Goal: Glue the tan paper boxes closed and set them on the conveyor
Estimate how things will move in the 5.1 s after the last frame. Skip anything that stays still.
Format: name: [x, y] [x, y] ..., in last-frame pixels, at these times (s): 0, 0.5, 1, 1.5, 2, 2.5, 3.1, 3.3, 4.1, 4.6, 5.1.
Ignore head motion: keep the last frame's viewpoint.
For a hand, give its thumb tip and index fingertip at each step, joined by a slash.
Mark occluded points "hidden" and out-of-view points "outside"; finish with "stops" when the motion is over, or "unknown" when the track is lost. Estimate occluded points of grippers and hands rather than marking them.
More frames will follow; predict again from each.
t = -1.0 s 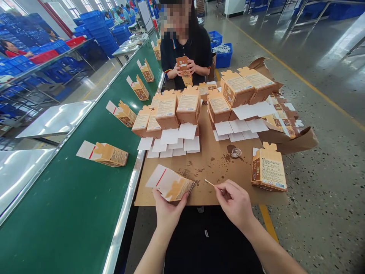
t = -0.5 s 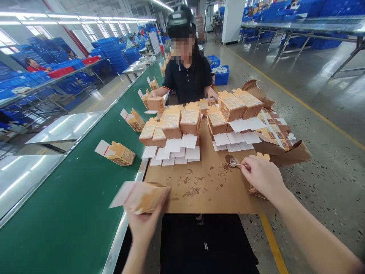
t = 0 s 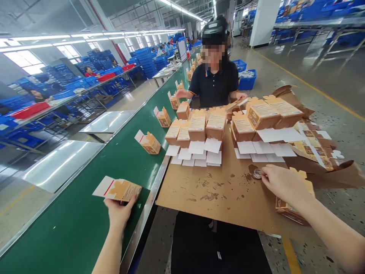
cotton swab: [259, 174] [260, 174] [260, 174] [262, 174] [209, 200] [224, 198] [234, 209] [232, 208] [243, 206] [245, 211] [211, 203]
tan paper box: [121, 190] [144, 157] stops
tan paper box: [197, 126] [197, 126] [196, 124] [167, 159] [181, 181] [165, 181] [142, 180] [124, 184] [135, 161] stops
tan paper box: [174, 132] [174, 132] [174, 132] [174, 132] [174, 132] [174, 132] [174, 132] [174, 132] [174, 132] [156, 137] [180, 183]
left hand: [139, 193]/[115, 194] [121, 196]/[94, 202] [202, 121]/[192, 125] [178, 168]/[170, 157] [189, 184]/[178, 176] unknown
right hand: [265, 174]/[266, 183] [265, 174]/[267, 183] [265, 173]/[267, 182] [268, 172]/[270, 181] [214, 201]/[211, 208] [230, 201]/[226, 208] [240, 211]/[237, 220] [240, 212]/[238, 219] [251, 213]/[249, 220] [254, 217]/[251, 226] [217, 204]/[213, 212]

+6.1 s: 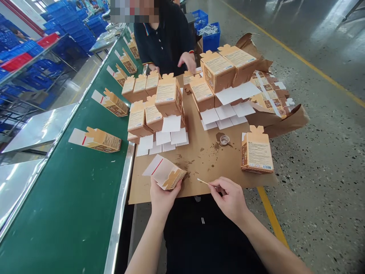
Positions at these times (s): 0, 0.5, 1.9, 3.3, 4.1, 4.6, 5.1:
cotton swab: [204, 183] [200, 188] [235, 145] [201, 175] [206, 178] [211, 174] [215, 177]
tan paper box: [167, 174] [159, 172] [95, 88] stops
tan paper box: [137, 119] [137, 119] [132, 117] [155, 175] [56, 207] [76, 137] [76, 137]
tan paper box: [133, 137] [133, 137] [133, 137] [133, 137] [133, 137] [133, 137] [133, 128]
left hand: [179, 179]/[163, 171] [173, 175]/[156, 169] [141, 123]/[136, 125] [175, 178]/[159, 173] [110, 190]/[77, 204] [110, 190]/[74, 207] [140, 124]/[138, 128]
right hand: [212, 183]/[209, 192] [208, 188]/[207, 198] [245, 149]/[242, 156] [206, 176]/[202, 183] [212, 179]/[211, 186] [217, 178]/[216, 183] [221, 181]/[220, 187]

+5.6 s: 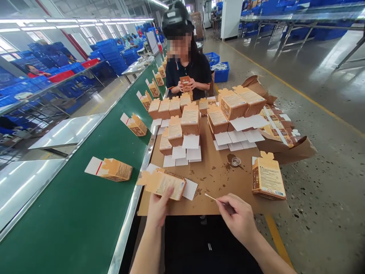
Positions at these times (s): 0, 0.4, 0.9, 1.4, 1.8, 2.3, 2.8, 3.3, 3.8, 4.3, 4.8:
cotton swab: [212, 197] [200, 196] [217, 199] [216, 203] [210, 201] [221, 199] [239, 187] [239, 161] [196, 204] [216, 197] [214, 203]
tan paper box: [165, 184] [172, 181] [183, 187] [95, 203] [96, 198] [126, 148] stops
tan paper box: [166, 143] [166, 143] [166, 143] [166, 143] [166, 143] [166, 143] [157, 151] [168, 179] [171, 179] [180, 191] [121, 188]
left hand: [169, 186]/[162, 178] [178, 183]/[169, 179] [192, 193]/[174, 186] [116, 196]/[90, 205] [123, 193]/[96, 200] [126, 171]/[113, 170] [158, 152]/[155, 154] [173, 182]/[169, 177] [179, 184]/[168, 178] [189, 196]/[170, 192] [142, 187]/[117, 192]
right hand: [219, 199]/[216, 208] [203, 195]/[201, 205] [223, 201]/[221, 210] [221, 204]/[220, 213] [215, 203]/[214, 210] [229, 203]/[227, 210] [248, 192]/[243, 196] [243, 161]/[246, 169] [201, 202]/[198, 212] [221, 199]/[218, 207] [221, 206]/[219, 214]

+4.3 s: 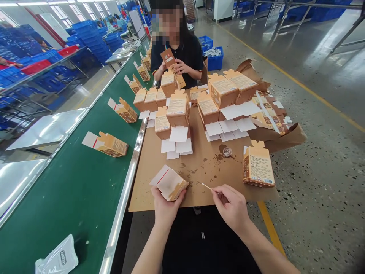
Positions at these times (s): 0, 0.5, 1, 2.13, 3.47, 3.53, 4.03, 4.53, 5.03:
cotton swab: [208, 187] [206, 193] [204, 194] [234, 151] [206, 187] [208, 188] [207, 193] [206, 192] [220, 187]
tan paper box: [170, 184] [106, 185] [93, 182] [105, 134] stops
tan paper box: [163, 123] [163, 123] [163, 123] [145, 156] [168, 181] [170, 183] [149, 182] [81, 192] [110, 145]
left hand: [182, 188]/[163, 185] [133, 182]/[106, 189] [120, 179]/[96, 184] [148, 158]/[151, 154] [182, 189]/[166, 181] [183, 190]/[166, 183] [164, 184]/[145, 180] [119, 187]/[90, 195] [112, 181]/[84, 188]
right hand: [213, 189]/[210, 196] [212, 195]/[211, 203] [210, 197]/[209, 203] [242, 153]/[242, 161] [213, 189]/[208, 196] [215, 190]/[211, 198] [214, 194]/[212, 204] [212, 196]/[211, 202] [226, 191]/[224, 197]

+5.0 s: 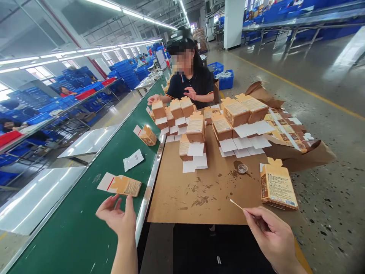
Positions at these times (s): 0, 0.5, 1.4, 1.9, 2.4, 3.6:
cotton swab: [237, 205] [242, 197] [205, 200] [223, 207] [224, 206] [239, 207]
tan paper box: [185, 148] [183, 148] [179, 184] [187, 193] [114, 197] [141, 145]
left hand: [135, 189]/[113, 194] [183, 152]/[180, 154] [186, 190]/[173, 184] [197, 202]/[178, 195] [137, 193]/[103, 204] [197, 131]/[189, 129]
right hand: [244, 210]/[241, 216] [250, 203]/[246, 211] [210, 204]/[210, 214] [230, 211]/[226, 221] [231, 211]/[227, 219] [251, 211]/[244, 216]

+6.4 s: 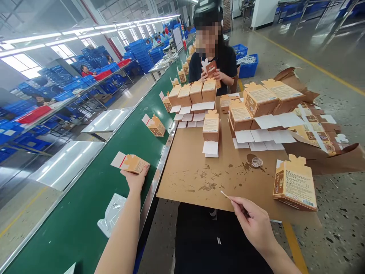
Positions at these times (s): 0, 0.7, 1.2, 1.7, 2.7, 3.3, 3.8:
cotton swab: [226, 196] [251, 190] [256, 161] [245, 168] [231, 195] [234, 195] [239, 192]
tan paper box: [132, 164] [144, 148] stops
tan paper box: [211, 126] [196, 142] [183, 156] [194, 159] [199, 171] [135, 171] [131, 167]
right hand: [234, 201]/[227, 203] [268, 201]/[253, 196] [266, 166]/[260, 170] [251, 174]/[244, 177] [239, 201]/[230, 203] [242, 201]/[235, 204] [245, 200]/[240, 200]

